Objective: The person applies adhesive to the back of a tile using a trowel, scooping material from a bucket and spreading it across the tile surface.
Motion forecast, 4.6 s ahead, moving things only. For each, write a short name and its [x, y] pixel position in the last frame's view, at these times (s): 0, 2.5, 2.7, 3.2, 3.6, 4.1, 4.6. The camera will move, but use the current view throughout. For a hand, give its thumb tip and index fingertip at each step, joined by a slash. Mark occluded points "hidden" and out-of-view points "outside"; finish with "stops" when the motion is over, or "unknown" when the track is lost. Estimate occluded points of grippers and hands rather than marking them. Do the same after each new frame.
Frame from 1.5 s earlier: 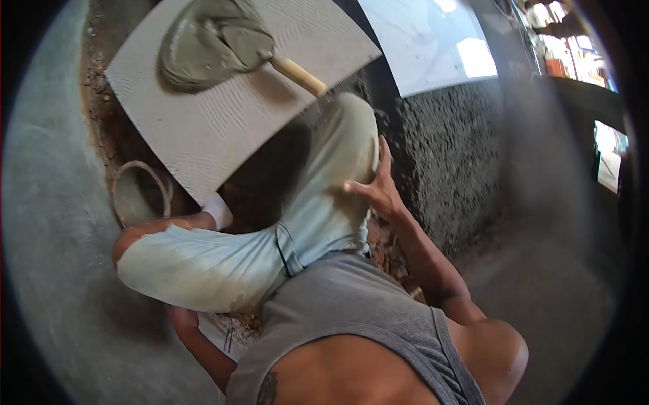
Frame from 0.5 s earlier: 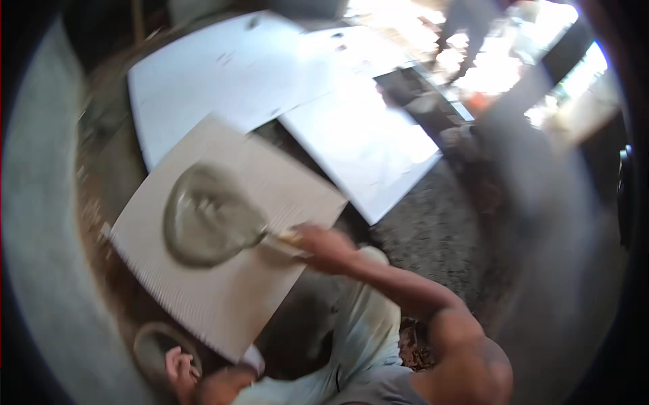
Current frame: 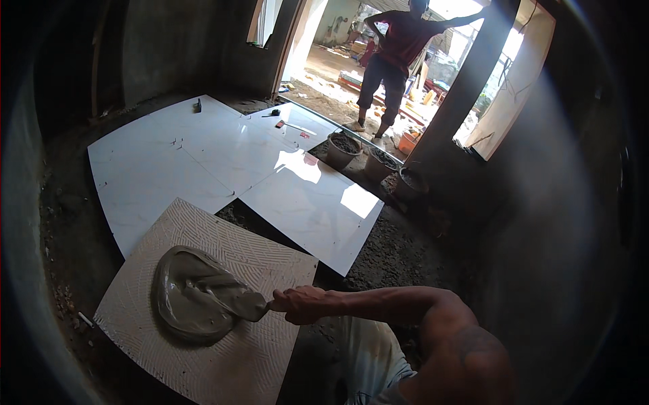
trowel with wooden handle: [256, 306] [174, 266] [158, 297] [233, 363] [160, 327] [124, 297] [200, 351]
left hand: [214, 404]/outside outside/[227, 402] [238, 403]/[230, 400] outside/[243, 403] outside outside outside/[246, 404]
right hand: [289, 311]/[280, 298] [184, 270]/[193, 272] [171, 296]/[180, 295] [246, 338]/[234, 336] [177, 318]/[161, 314] [133, 297]/[128, 287] [206, 333]/[196, 326]

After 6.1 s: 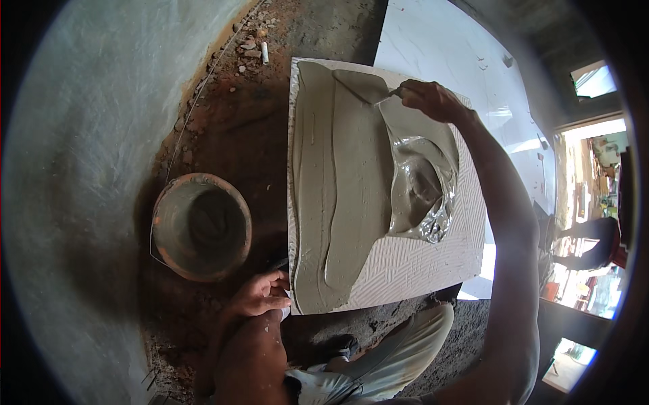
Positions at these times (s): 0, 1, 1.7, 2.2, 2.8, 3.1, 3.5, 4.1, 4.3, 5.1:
trowel with wooden handle: [377, 91] [401, 255] [353, 96] [439, 114] [487, 149] [444, 131] [391, 150] [469, 152] [460, 190] [440, 205]
left hand: [285, 301]/[293, 281] [279, 294]/[290, 278] [287, 287]/[291, 282] [280, 286]/[284, 279] [277, 286]/[281, 278] [280, 285]/[284, 277] [278, 286]/[284, 277] [281, 284]/[286, 273] [277, 285]/[282, 272] [276, 288]/[280, 281]
right hand: [404, 95]/[400, 85] [429, 284]/[431, 263] [359, 113]/[362, 114] [446, 132]/[449, 126] [486, 157]/[485, 158] [452, 152]/[448, 147] [407, 174]/[411, 152] [467, 166]/[467, 166] [472, 205]/[467, 208] [466, 222]/[461, 208]

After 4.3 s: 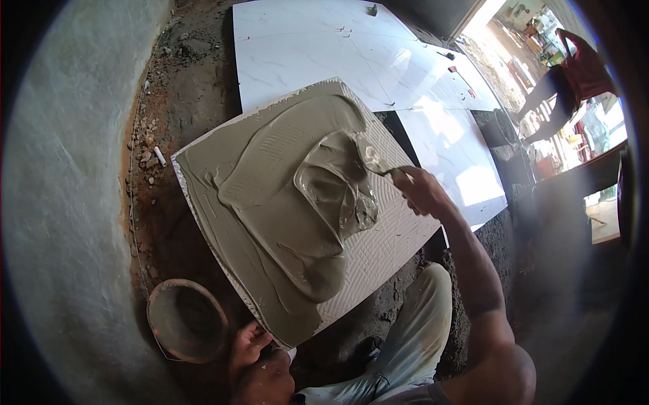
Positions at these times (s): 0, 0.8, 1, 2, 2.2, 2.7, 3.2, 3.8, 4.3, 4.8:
trowel with wooden handle: [378, 164] [364, 191] [336, 129] [335, 106] [315, 113] [246, 143] [245, 200] [374, 140] [370, 117] [436, 232]
right hand: [397, 171]/[397, 174] [400, 189]/[384, 181] [364, 136]/[354, 128] [347, 110]/[352, 120] [328, 119]/[335, 127] [261, 156]/[265, 152] [266, 208]/[261, 189] [392, 142]/[390, 142] [394, 119]/[389, 117] [455, 248]/[453, 233]

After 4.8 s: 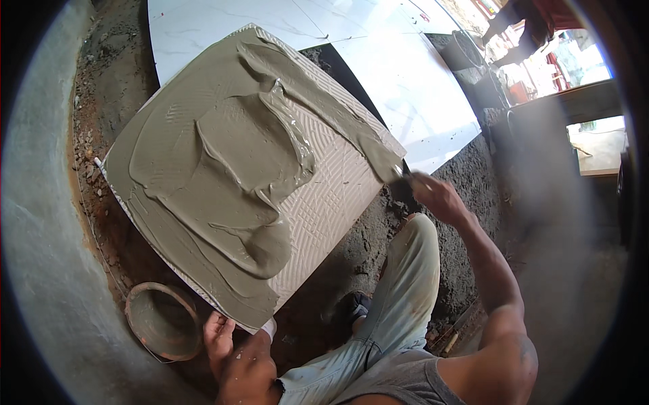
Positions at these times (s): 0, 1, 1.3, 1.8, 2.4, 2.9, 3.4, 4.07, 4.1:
trowel with wooden handle: [393, 172] [334, 143] [365, 155] [279, 220] [341, 199] [382, 171] [334, 123] [251, 62] [245, 61]
right hand: [419, 188]/[414, 171] [356, 127]/[353, 124] [393, 151]/[388, 143] [305, 219]/[306, 212] [378, 230]/[362, 208] [385, 203]/[389, 186] [315, 133]/[322, 139] [227, 67]/[236, 77] [224, 68]/[231, 78]

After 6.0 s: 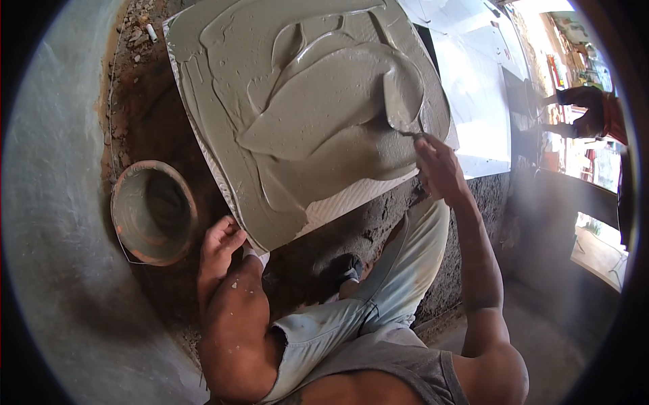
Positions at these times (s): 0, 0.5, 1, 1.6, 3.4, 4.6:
trowel with wooden handle: [408, 117] [363, 142] [375, 63] [300, 130] [346, 15] [152, 200]
right hand: [416, 139]/[410, 137] [392, 173]/[390, 155] [396, 87]/[392, 79] [357, 151]/[349, 120] [373, 32]/[372, 26] [189, 194]/[173, 180]

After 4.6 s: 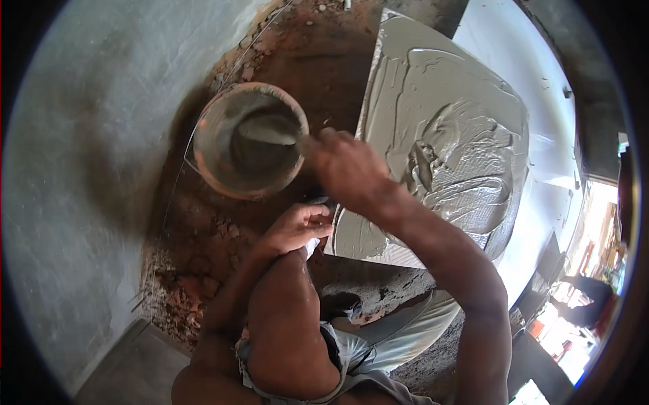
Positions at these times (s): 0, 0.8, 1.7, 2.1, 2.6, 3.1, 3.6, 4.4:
trowel with wooden handle: [286, 135] hidden [483, 147] [443, 52] [419, 138] [410, 241] [456, 72] [439, 240]
left hand: [333, 228]/[339, 219] [311, 218]/[315, 204] [327, 227]/[333, 219] [327, 231]/[331, 225] [330, 229]/[335, 222] [327, 228]/[335, 220] [328, 233]/[335, 226] [324, 226]/[331, 221]
right hand: [327, 161]/[320, 137] [325, 181]/[320, 164] [489, 177]/[493, 162] [455, 62]/[452, 68] [439, 168]/[436, 156] [441, 266]/[436, 252] [471, 81]/[468, 84] [464, 264]/[461, 249]

